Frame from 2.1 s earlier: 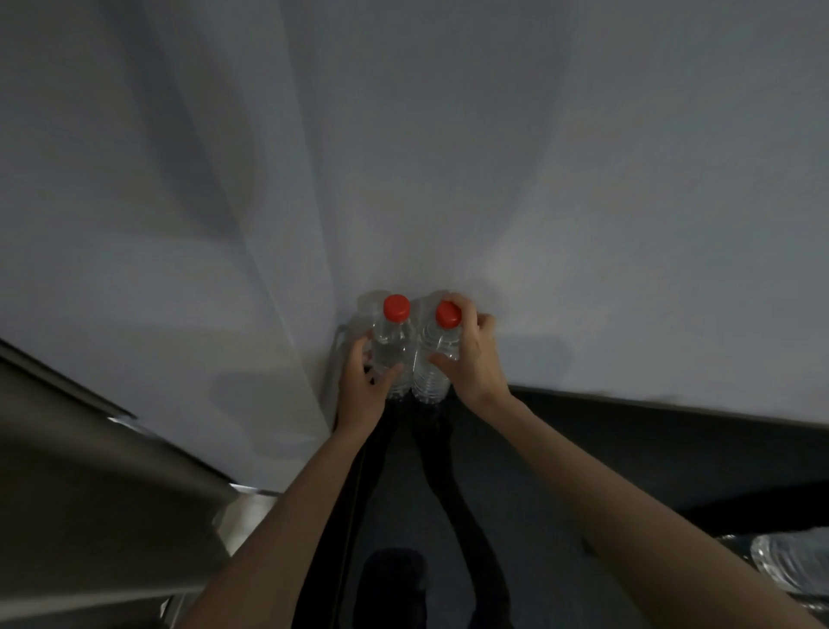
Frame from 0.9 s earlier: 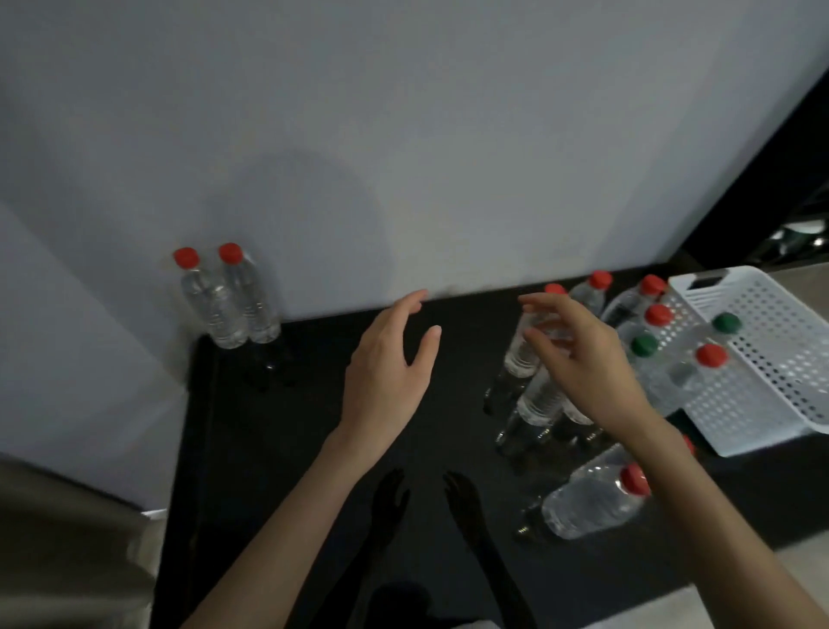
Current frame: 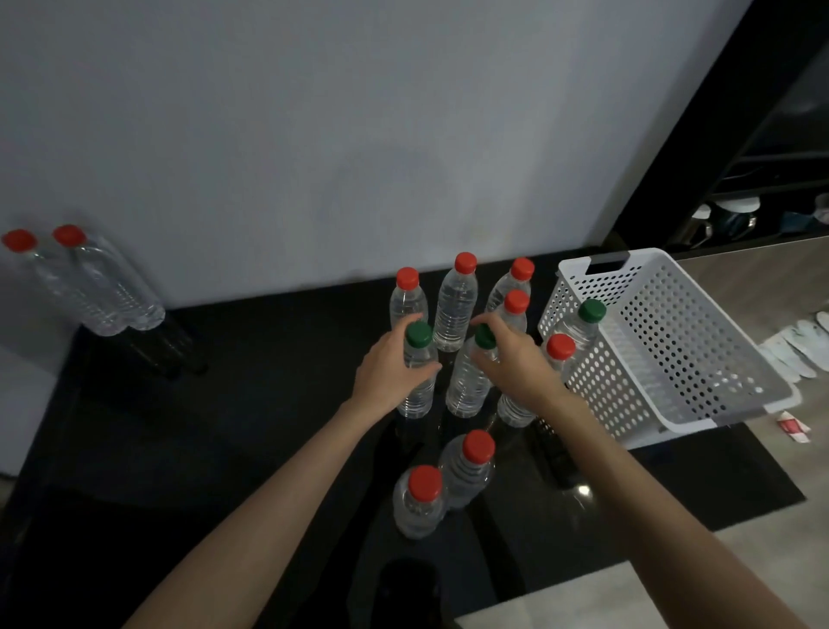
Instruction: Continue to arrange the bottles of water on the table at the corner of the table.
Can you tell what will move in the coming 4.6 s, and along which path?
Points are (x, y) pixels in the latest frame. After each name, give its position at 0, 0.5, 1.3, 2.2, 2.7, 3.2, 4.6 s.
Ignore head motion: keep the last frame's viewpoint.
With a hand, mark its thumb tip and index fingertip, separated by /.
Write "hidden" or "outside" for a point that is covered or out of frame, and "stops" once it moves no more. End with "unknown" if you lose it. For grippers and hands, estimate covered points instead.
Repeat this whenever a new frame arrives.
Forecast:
green-capped water bottle: (417, 374) (415, 373) (211, 367) (90, 325) (87, 321) (62, 313) (55, 315)
green-capped water bottle: (471, 374) (472, 372) (277, 343) (126, 311) (124, 312) (106, 308) (103, 304)
left hand: (442, 370)/(422, 317) (436, 384)/(417, 343) (200, 373)/(171, 337) (62, 309)/(37, 291) (57, 312)/(26, 284) (33, 302)/outside (416, 300)/(393, 244)
right hand: (470, 351)/(474, 323) (473, 373)/(475, 329) (233, 334)/(229, 288) (54, 291)/(44, 249) (48, 292)/(42, 243) (27, 292)/(29, 237) (461, 287)/(465, 243)

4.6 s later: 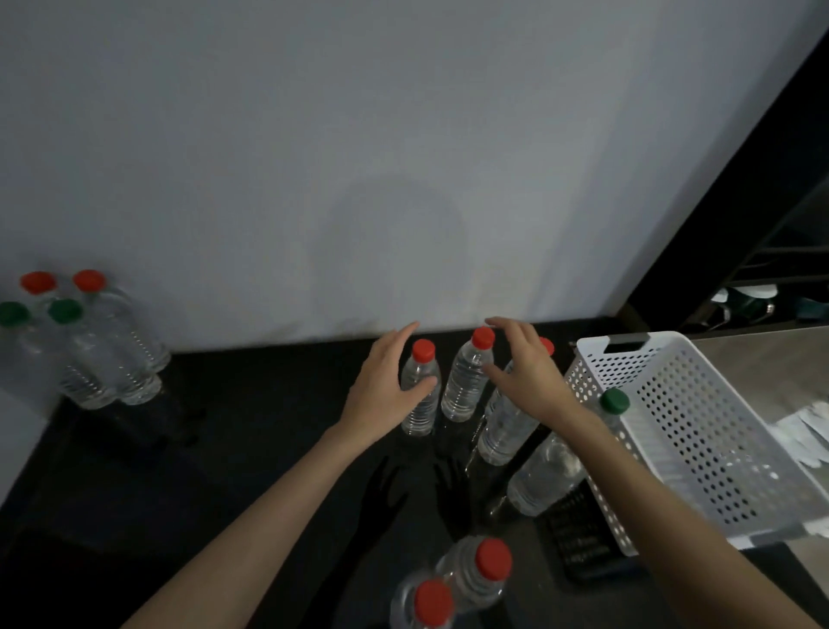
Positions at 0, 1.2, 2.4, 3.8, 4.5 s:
red-capped water bottle: (420, 388) (386, 397) (107, 393) (148, 377) (209, 317)
red-capped water bottle: (468, 376) (427, 382) (165, 338) (169, 321) (169, 321)
left hand: (437, 378)/(416, 318) (400, 389)/(385, 358) (106, 384)/(86, 353) (142, 405)/(145, 389) (196, 342)/(200, 336)
right hand: (482, 366)/(488, 321) (422, 357)/(422, 351) (143, 311)/(145, 307) (105, 354)/(107, 335) (174, 290)/(185, 269)

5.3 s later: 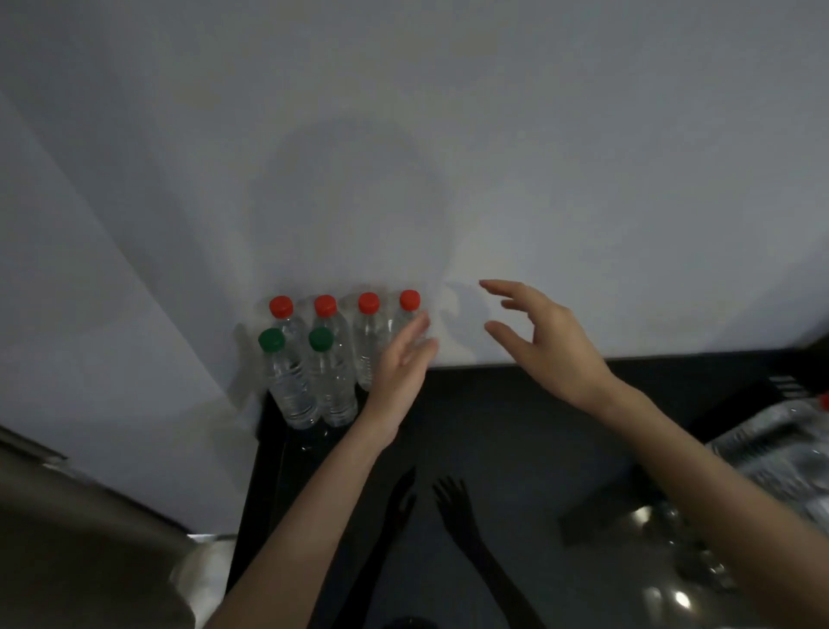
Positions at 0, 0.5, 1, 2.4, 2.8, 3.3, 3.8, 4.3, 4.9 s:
red-capped water bottle: hidden (746, 478) (746, 478) (620, 464) (478, 445) (428, 411) (414, 375) (422, 371) (412, 369)
red-capped water bottle: hidden (823, 547) (823, 547) (727, 481) (569, 436) (486, 389) (452, 345) (451, 343) (448, 335)
left hand: (439, 338)/(430, 308) (731, 400)/(710, 346) outside (710, 503)/(668, 443) (528, 467)/(497, 421) (453, 420)/(429, 395) (438, 375)/(413, 339) (444, 374)/(417, 346) (441, 358)/(407, 311)
right hand: (488, 324)/(484, 278) outside/(825, 382) outside (793, 510)/(821, 455) (601, 451)/(612, 399) (488, 387)/(498, 346) (444, 342)/(452, 306) (439, 340)/(450, 293) (469, 337)/(469, 287)

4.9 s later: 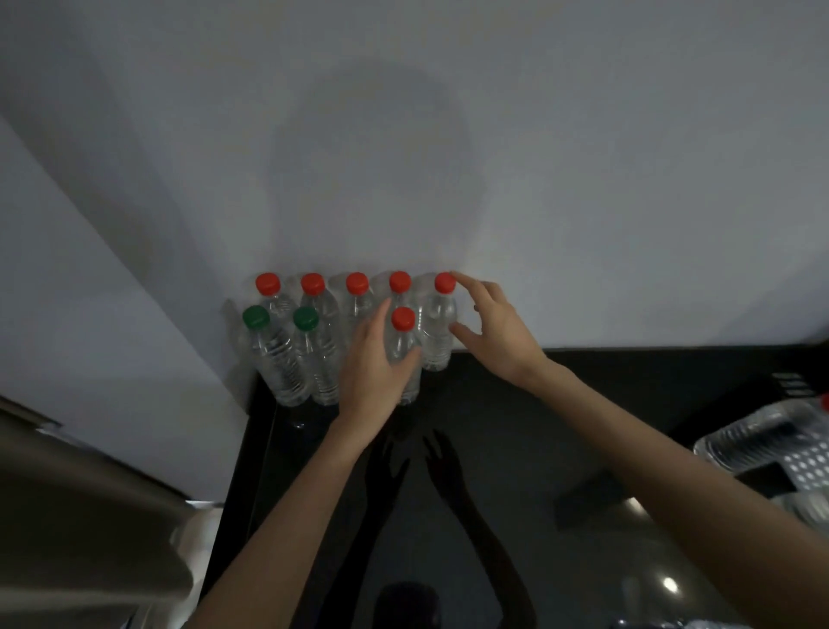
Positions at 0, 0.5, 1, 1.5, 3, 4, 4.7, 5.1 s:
red-capped water bottle: outside outside outside outside (799, 607) (306, 494) stops
green-capped water bottle: outside outside outside outside outside (364, 395) (357, 364) (359, 360)
left hand: (421, 344)/(388, 294) (563, 434)/(541, 364) outside outside outside (308, 475)/(289, 456) (316, 487)/(301, 453) (298, 529)/(283, 480)
right hand: (451, 323)/(453, 270) (664, 480)/(656, 411) outside outside outside (354, 384)/(362, 359) (368, 345)/(350, 308) (271, 478)/(269, 451)

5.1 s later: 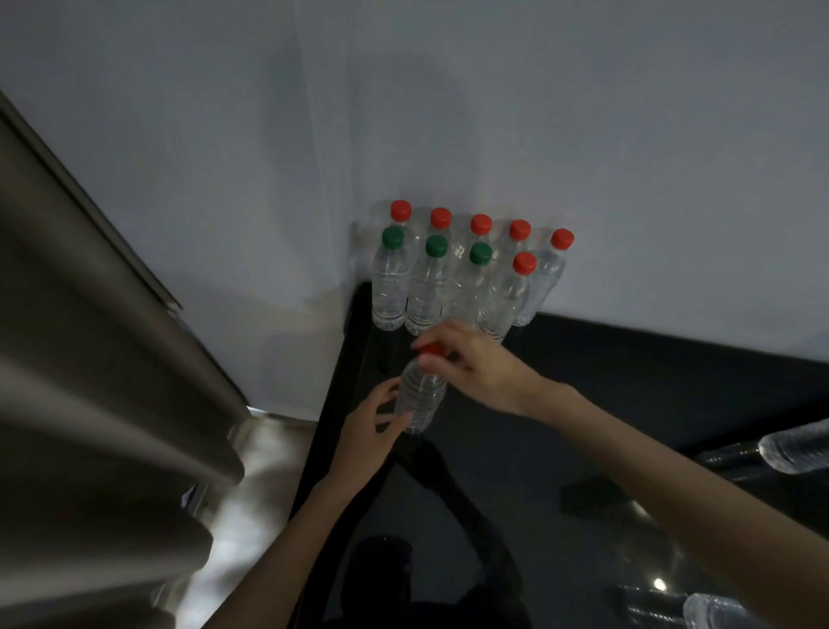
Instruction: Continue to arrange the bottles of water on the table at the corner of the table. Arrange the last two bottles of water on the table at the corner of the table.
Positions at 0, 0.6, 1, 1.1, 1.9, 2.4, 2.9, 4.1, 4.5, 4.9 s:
red-capped water bottle: (421, 390) (483, 382) (539, 338) (540, 329) (535, 305) stops
red-capped water bottle: (719, 613) (719, 613) (719, 613) (719, 613) (719, 613) (719, 613) (719, 613) (700, 502) (645, 429) (586, 395)
red-capped water bottle: (797, 449) (797, 449) (797, 449) (797, 449) (797, 449) (797, 449) (797, 449) (797, 449) (828, 437) (718, 393)
left hand: (413, 417)/(405, 376) (475, 418)/(460, 390) (499, 343)/(495, 339) (499, 337)/(501, 333) (509, 324)/(502, 321) (624, 347)/(606, 309) (814, 607)/(777, 512) outside/(814, 500) (760, 451)/(736, 414) (688, 405)/(662, 378)
right hand: (423, 360)/(415, 342) (494, 368)/(490, 349) (558, 313)/(559, 302) (560, 301)/(561, 290) (565, 283)/(558, 250) (737, 365)/(735, 314) outside outside outside (773, 380)/(770, 353)

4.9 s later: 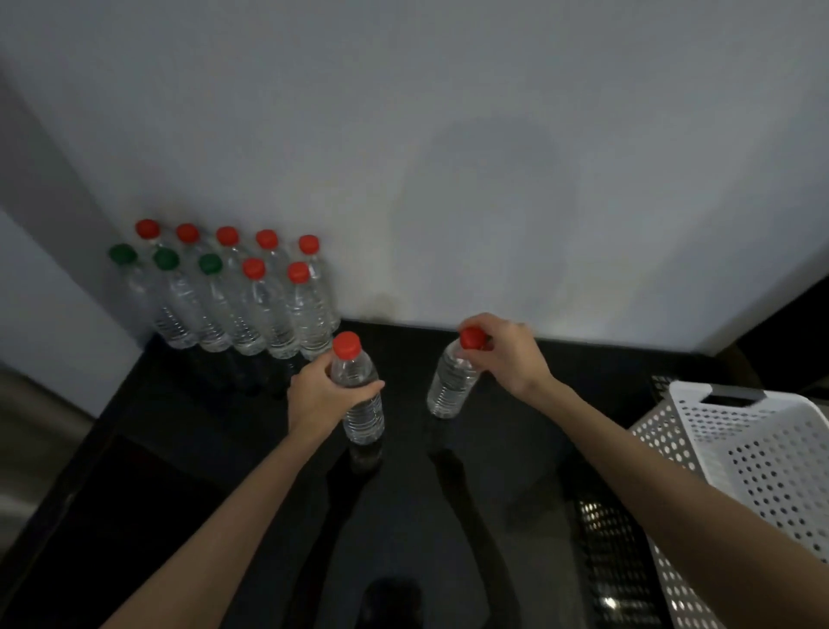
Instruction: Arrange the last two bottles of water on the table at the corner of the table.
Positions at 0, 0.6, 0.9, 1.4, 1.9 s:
red-capped water bottle: (358, 392) (309, 376) (310, 368) (311, 371) (325, 350)
red-capped water bottle: (456, 375) (344, 294) (337, 285) (321, 267) (321, 267)
left hand: (381, 387)/(358, 364) (329, 368)/(300, 341) (327, 369)/(308, 334) (312, 385)/(297, 355) (325, 385)/(319, 369)
right hand: (461, 355)/(460, 330) (344, 280)/(341, 258) (337, 266)/(336, 243) (296, 311)/(290, 296) (313, 328)/(314, 313)

